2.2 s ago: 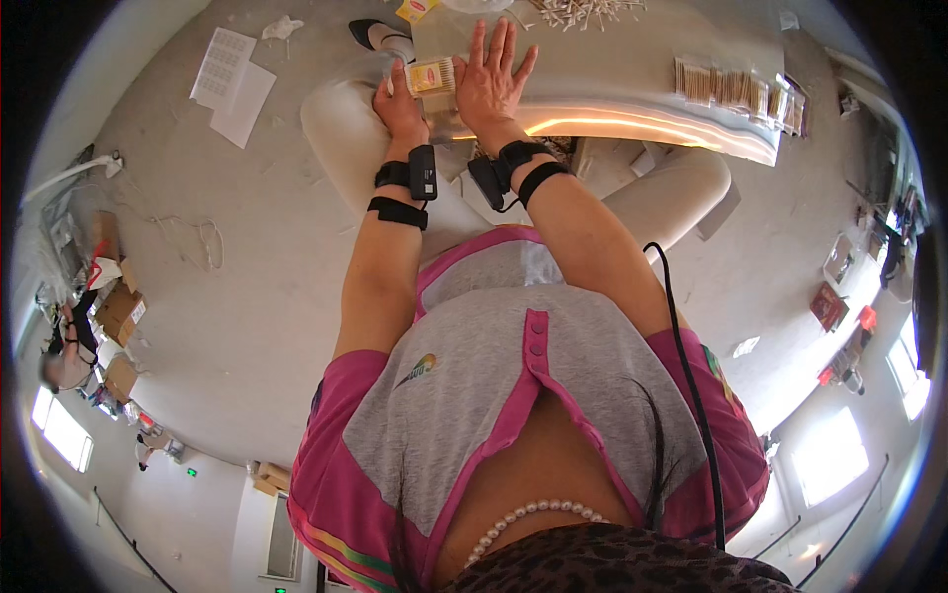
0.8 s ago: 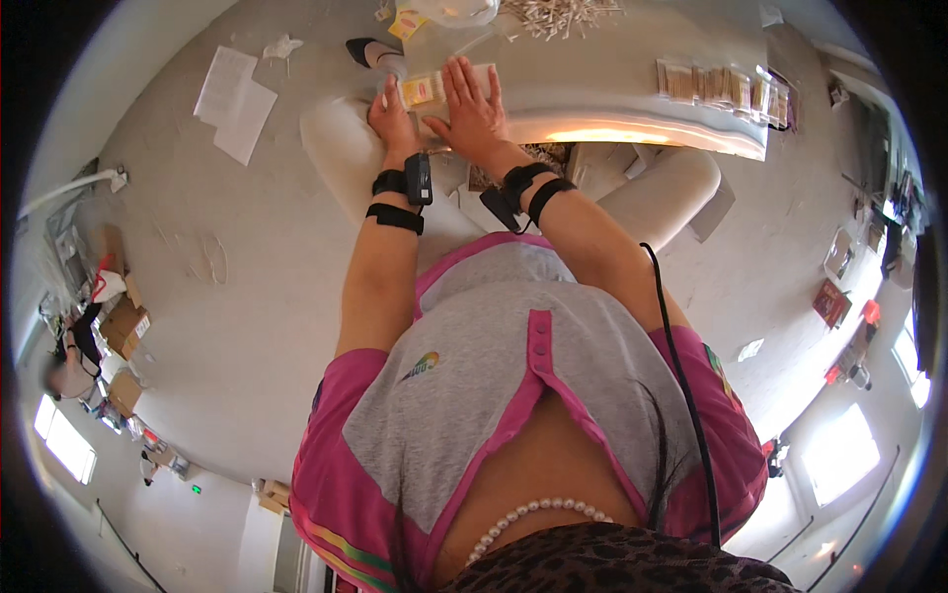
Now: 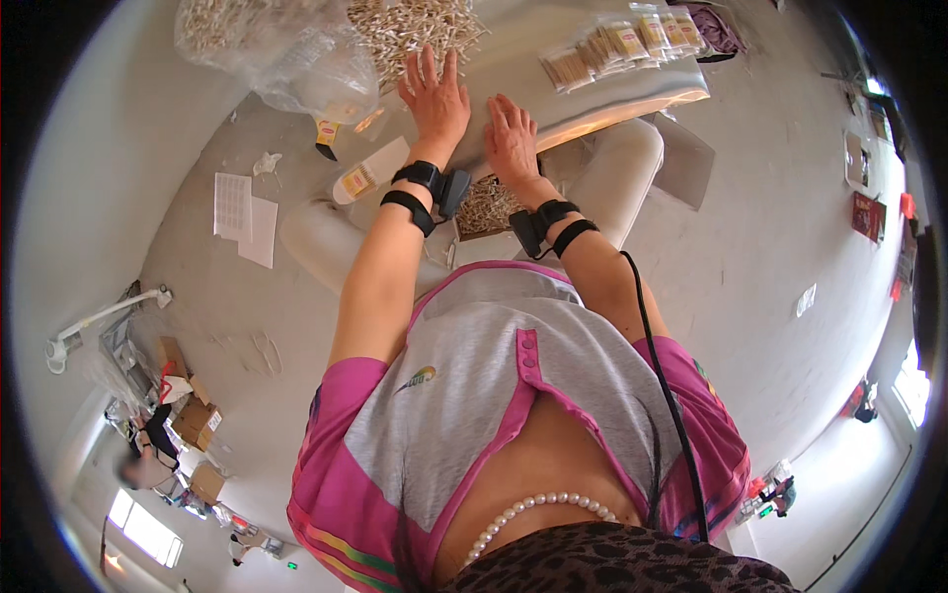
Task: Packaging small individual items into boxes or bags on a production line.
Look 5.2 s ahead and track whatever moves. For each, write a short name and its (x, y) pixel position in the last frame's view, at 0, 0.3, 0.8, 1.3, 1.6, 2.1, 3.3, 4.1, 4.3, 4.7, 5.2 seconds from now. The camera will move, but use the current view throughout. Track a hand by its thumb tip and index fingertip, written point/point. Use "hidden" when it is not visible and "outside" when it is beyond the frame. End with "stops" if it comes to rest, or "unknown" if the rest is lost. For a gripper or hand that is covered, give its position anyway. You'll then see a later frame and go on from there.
left hand: (462, 88)/(454, 55) (467, 111)/(467, 84) (445, 128)/(451, 107) (426, 160)/(422, 153) (431, 145)/(430, 137) (462, 166)/(460, 159) (459, 171)/(451, 162) stops
right hand: (489, 127)/(491, 98) (495, 129)/(496, 100) (494, 134)/(495, 109) (452, 134)/(464, 123) (452, 127)/(462, 118) (477, 134)/(481, 130) (460, 141)/(466, 135) (470, 139)/(476, 134) (465, 131)/(472, 124) (456, 147)/(457, 140) (466, 125)/(467, 119)

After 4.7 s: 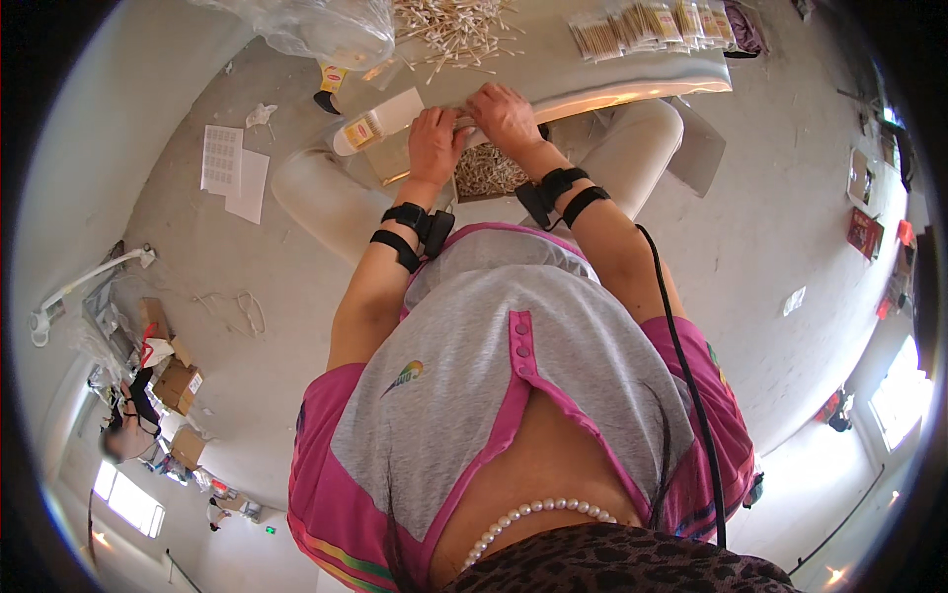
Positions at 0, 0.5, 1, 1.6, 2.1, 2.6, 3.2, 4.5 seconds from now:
right hand: (471, 103)/(473, 95) (483, 82)/(484, 75) (475, 67)/(479, 61) (491, 90)/(493, 81) (477, 111)/(476, 104) (453, 84)/(444, 76) (478, 96)/(474, 89) (481, 70)/(482, 59)

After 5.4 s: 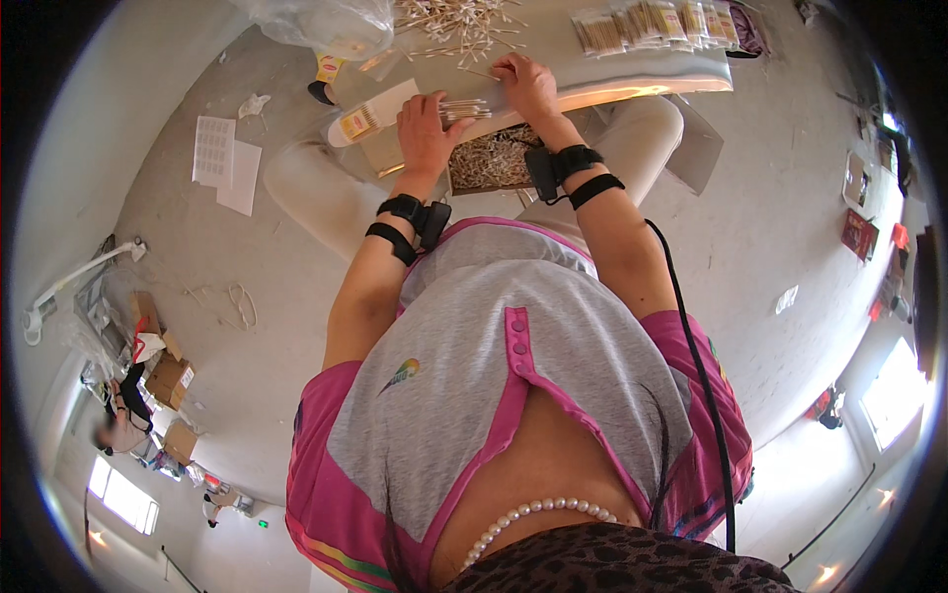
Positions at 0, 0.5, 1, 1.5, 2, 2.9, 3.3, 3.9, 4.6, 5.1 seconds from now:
right hand: (498, 70)/(495, 64) (524, 67)/(517, 59) (501, 70)/(493, 63) (496, 66)/(493, 63) (493, 82)/(497, 78) (477, 84)/(483, 76) (484, 62)/(494, 57) (517, 61)/(521, 58) (472, 90)/(473, 87) (499, 67)/(499, 61)

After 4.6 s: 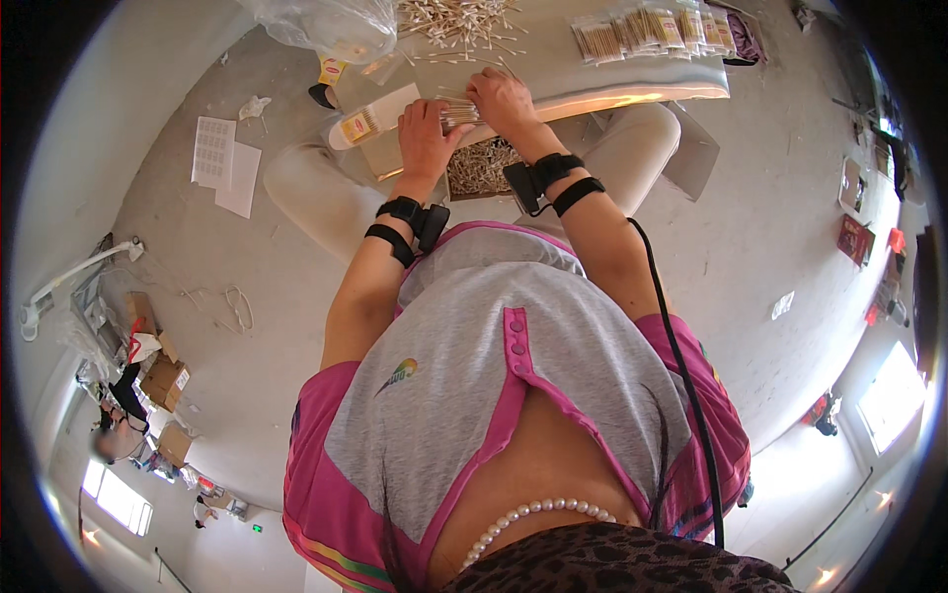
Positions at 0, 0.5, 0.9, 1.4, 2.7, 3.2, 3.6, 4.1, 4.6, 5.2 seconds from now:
left hand: (470, 126)/(446, 107) (469, 128)/(445, 106) (471, 128)/(446, 106) (466, 128)/(436, 100) (468, 125)/(436, 95) (466, 126)/(437, 96) (468, 125)/(437, 95) (469, 126)/(439, 97) (470, 123)/(434, 88) (468, 118)/(444, 87)
right hand: (470, 95)/(472, 92) (498, 72)/(499, 66) (507, 87)/(514, 86) (481, 90)/(474, 82) (505, 113)/(507, 110) (491, 94)/(492, 89) (459, 65)/(457, 57) (459, 69)/(457, 60) (471, 82)/(474, 75) (498, 102)/(501, 96)

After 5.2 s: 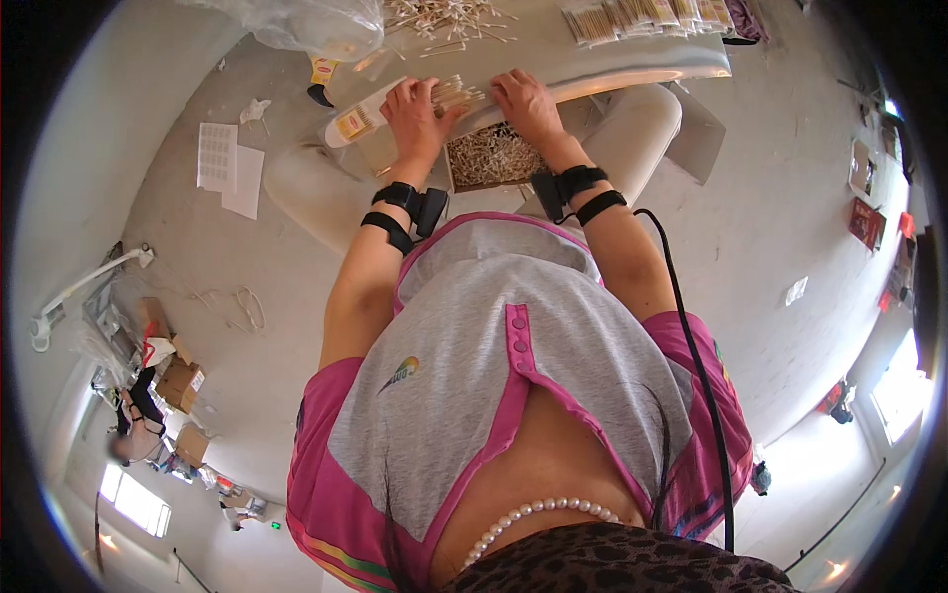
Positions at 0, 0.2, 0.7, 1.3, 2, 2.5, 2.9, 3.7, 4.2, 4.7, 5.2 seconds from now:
left hand: (464, 108)/(437, 79) (464, 112)/(433, 81) (454, 119)/(404, 87) (458, 110)/(416, 77) (454, 112)/(417, 78) unknown
right hand: (493, 91)/(496, 84) (487, 104)/(489, 83) (465, 113)/(477, 63) (461, 110)/(469, 65) (456, 107)/(469, 63) (456, 107)/(468, 64) (455, 107)/(470, 62) (459, 107)/(470, 62) (458, 122)/(456, 83) (472, 127)/(470, 86) (477, 134)/(465, 105)

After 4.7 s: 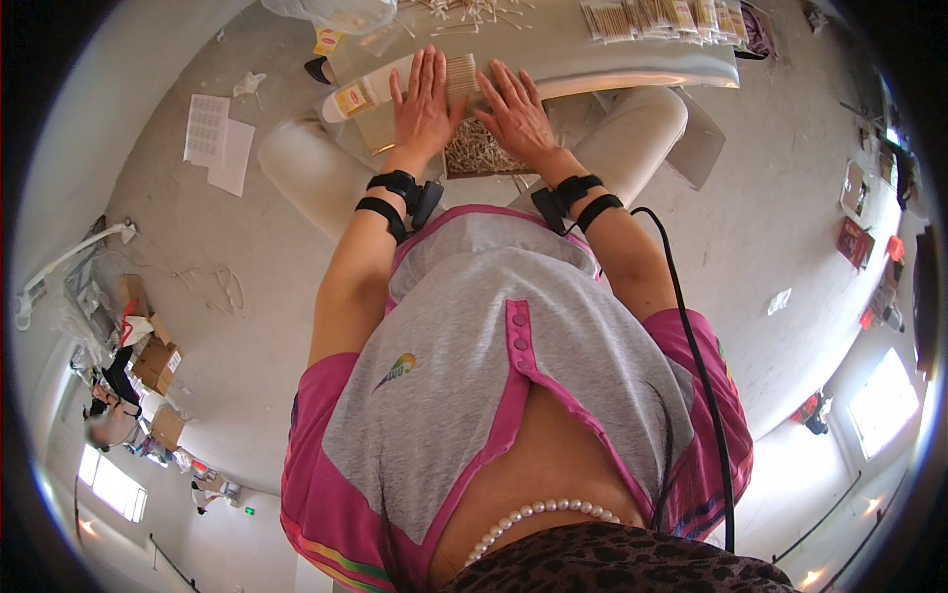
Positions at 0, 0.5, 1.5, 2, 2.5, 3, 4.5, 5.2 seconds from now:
right hand: (476, 113)/(478, 72) (480, 121)/(470, 91) stops

